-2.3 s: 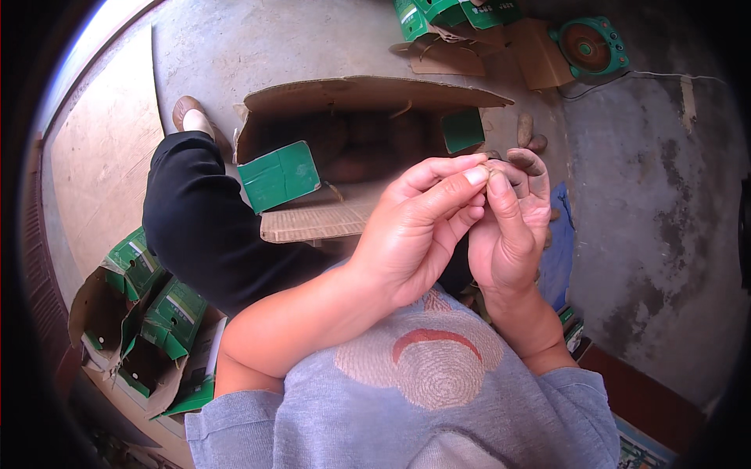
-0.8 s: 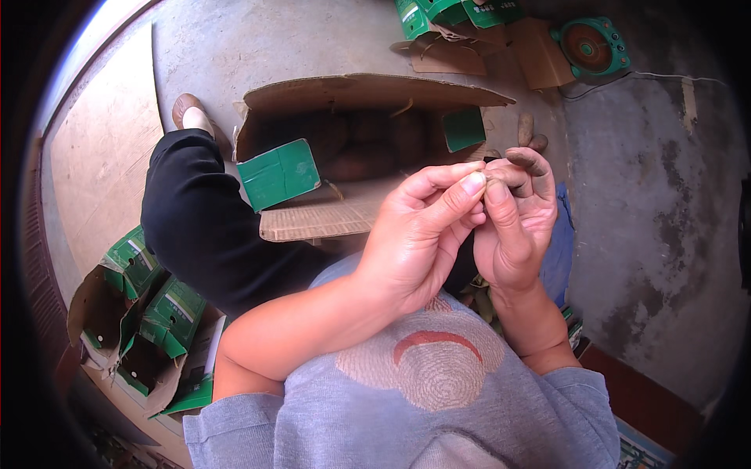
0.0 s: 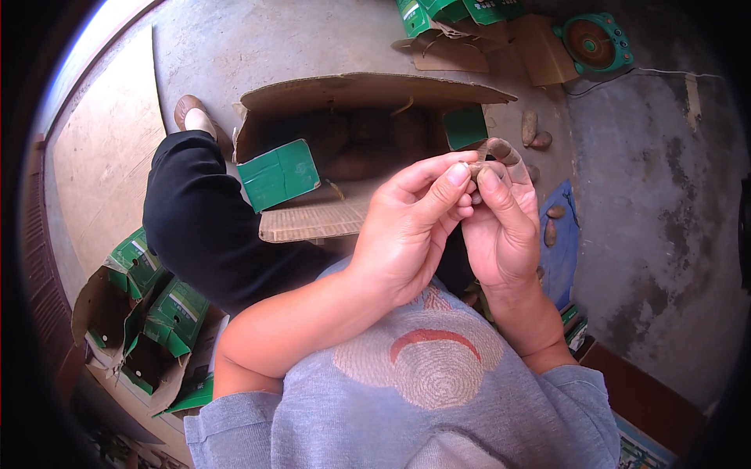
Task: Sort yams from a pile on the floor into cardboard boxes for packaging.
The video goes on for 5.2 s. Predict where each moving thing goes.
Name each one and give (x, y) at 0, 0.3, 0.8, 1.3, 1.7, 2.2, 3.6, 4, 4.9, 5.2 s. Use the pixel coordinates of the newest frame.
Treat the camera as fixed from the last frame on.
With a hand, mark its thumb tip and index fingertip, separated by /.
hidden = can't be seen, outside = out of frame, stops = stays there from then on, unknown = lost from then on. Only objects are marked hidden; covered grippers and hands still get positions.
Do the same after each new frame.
green cardboard box full of yams: (364, 150) (364, 150) (364, 150) (364, 150) (364, 150) (364, 150) (129, 124) (80, 223) (90, 225) (90, 225)
left hand: (453, 167)/(472, 153) (449, 165)/(470, 155) (177, 43)/(214, 4) outside outside outside unknown
right hand: (492, 179)/(489, 137) (497, 179)/(490, 141) (631, 156)/(628, 144) (577, 186)/(578, 184) (573, 182)/(572, 179) (585, 177)/(594, 167) (192, 119)/(191, 121) (104, 234)/(109, 233) (438, 131)/(437, 80) (581, 236)/(575, 171)

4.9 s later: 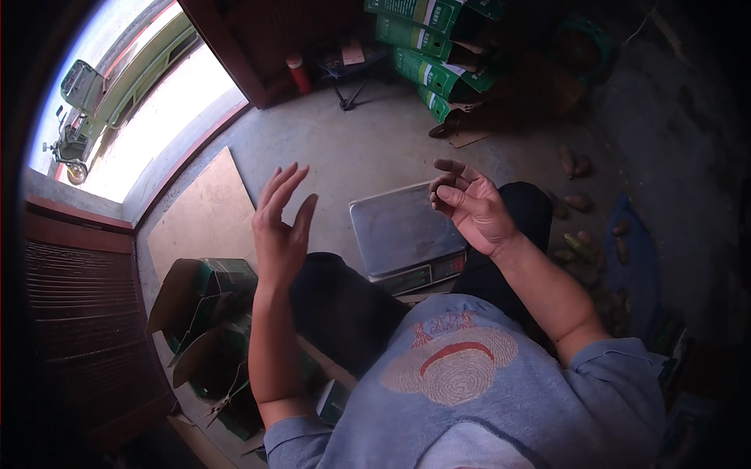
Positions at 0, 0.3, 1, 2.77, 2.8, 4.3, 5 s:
green cardboard box with torn flap: (432, 11) hidden hidden (423, 6) (425, 8) (420, 183) (428, 210)
left hand: (313, 198)/(306, 169) (516, 228)/(523, 207) (506, 198)/(504, 175) (307, 100)/(295, 95) (306, 100)/(294, 96) (357, 159)/(343, 118) (350, 174)/(338, 176)
right hand: (441, 192)/(434, 165) (549, 214)/(529, 178) (515, 190)/(499, 152) outside outside (528, 191)/(523, 185) (519, 208)/(511, 203)

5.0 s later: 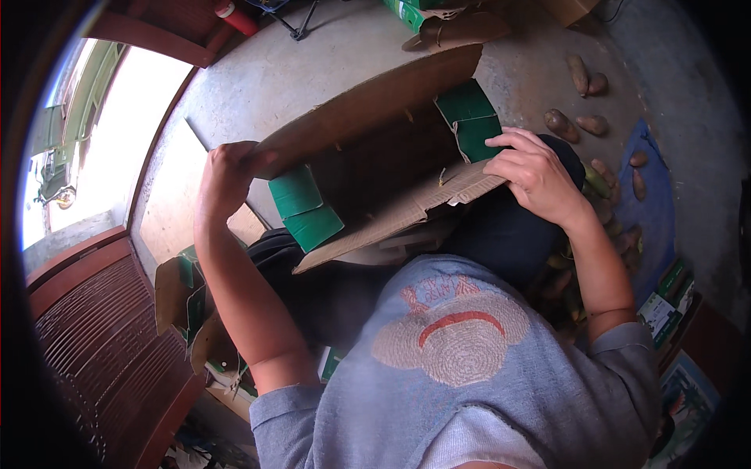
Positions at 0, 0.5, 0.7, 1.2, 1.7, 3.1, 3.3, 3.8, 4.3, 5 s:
long green yam: hidden hidden hidden (590, 277) (590, 277) (588, 254) (594, 227) (596, 115) (356, 185) hidden
left hand: (267, 155)/(257, 159) (265, 157)/(264, 149) (263, 160)/(263, 153) (234, 159)/(234, 138) (203, 217)/(199, 206) (208, 200)/(206, 186) (208, 174)/(207, 158) (315, 146)/(309, 113) (298, 147)/(298, 139) (305, 150)/(304, 140)
right hand: (509, 174)/(498, 168) (569, 158)/(574, 116) (612, 153)/(607, 138) (517, 247)/(519, 242) (580, 253)/(595, 246) (591, 254)/(594, 244) (604, 232)/(611, 222) (660, 156)/(678, 119) (381, 174)/(367, 175) (373, 191)/(351, 188)

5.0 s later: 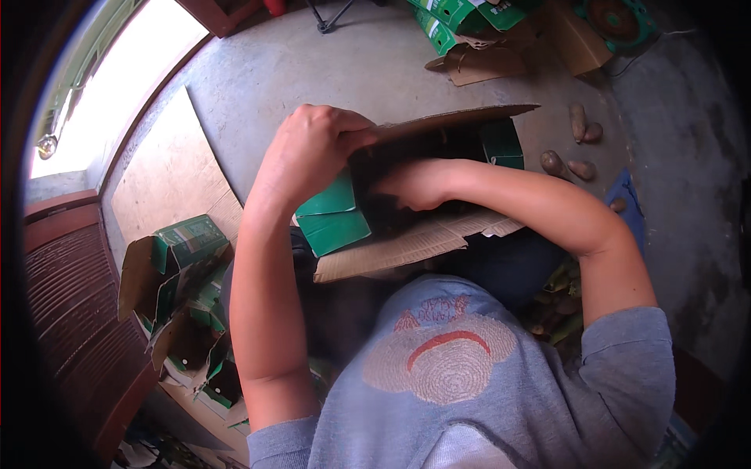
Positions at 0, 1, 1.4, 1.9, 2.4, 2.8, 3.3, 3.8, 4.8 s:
green cardboard box with torn flap: (411, 190) (415, 172) (415, 172) (415, 172) (415, 172) (407, 182) (409, 184) (415, 188) (418, 177)
plump brown yam: hidden hidden hidden hidden (617, 188) (536, 181) hidden hidden hidden
left hand: (366, 142)/(364, 131) (253, 125)/(244, 105) (189, 205)/(183, 186) (201, 194)/(196, 172) (294, 101)/(295, 82) (353, 142)/(347, 117) (349, 144)/(342, 139) (351, 145)/(346, 135) (303, 93)/(300, 82)
right hand: (403, 201)/(378, 194) (537, 276)/(540, 265) (506, 278)/(505, 265) (514, 258)/(526, 246) (617, 193)/(633, 184) (541, 227)/(542, 120) (386, 201)/(375, 171) (545, 135)/(537, 105) (553, 248)/(564, 232)

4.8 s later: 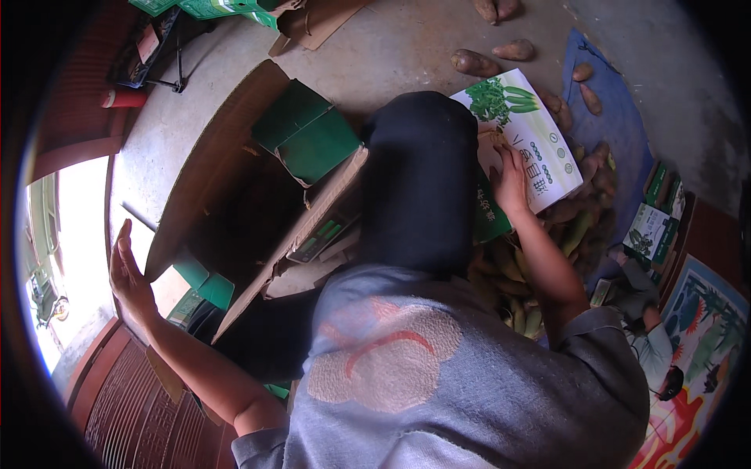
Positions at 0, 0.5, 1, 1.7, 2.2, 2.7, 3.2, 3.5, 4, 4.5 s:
green and white cardboard box: (514, 147) (519, 149) (529, 90) hidden hidden hidden hidden hidden hidden hidden
green and white cardboard box: hidden hidden hidden hidden hidden hidden hidden hidden (575, 188) (521, 100)
left hand: (122, 244)/(126, 224) (123, 245)/(123, 228) (105, 242)/(105, 225) (106, 232)/(101, 217) (114, 242)/(103, 224) (118, 247)/(105, 229) (117, 247)/(108, 230) (126, 237)/(118, 217) (138, 240)/(134, 223) (136, 266)/(135, 250)
right hand: (493, 172)/(498, 146) (506, 229)/(502, 197) (605, 124)/(604, 107) unknown

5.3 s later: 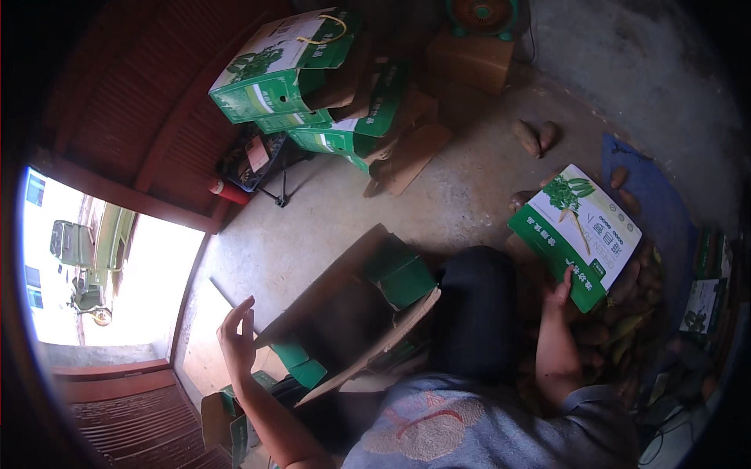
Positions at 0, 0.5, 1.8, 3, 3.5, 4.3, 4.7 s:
green and white cardboard box: (575, 237) (590, 208) (227, 64) (275, 156) (275, 156) hidden hidden
left hand: (246, 312)/(248, 300) (243, 304)/(241, 291) (268, 316)/(262, 299) (281, 318)/(280, 303) (284, 322)/(281, 307) (285, 322)/(284, 314) (282, 322)/(284, 321)
right hand: (571, 264)/(560, 256) (614, 179)/(615, 178) (267, 17)/(274, 20) (508, 336)/(509, 335) (520, 362)/(519, 344) (377, 323)/(337, 258) (377, 324)/(347, 321)

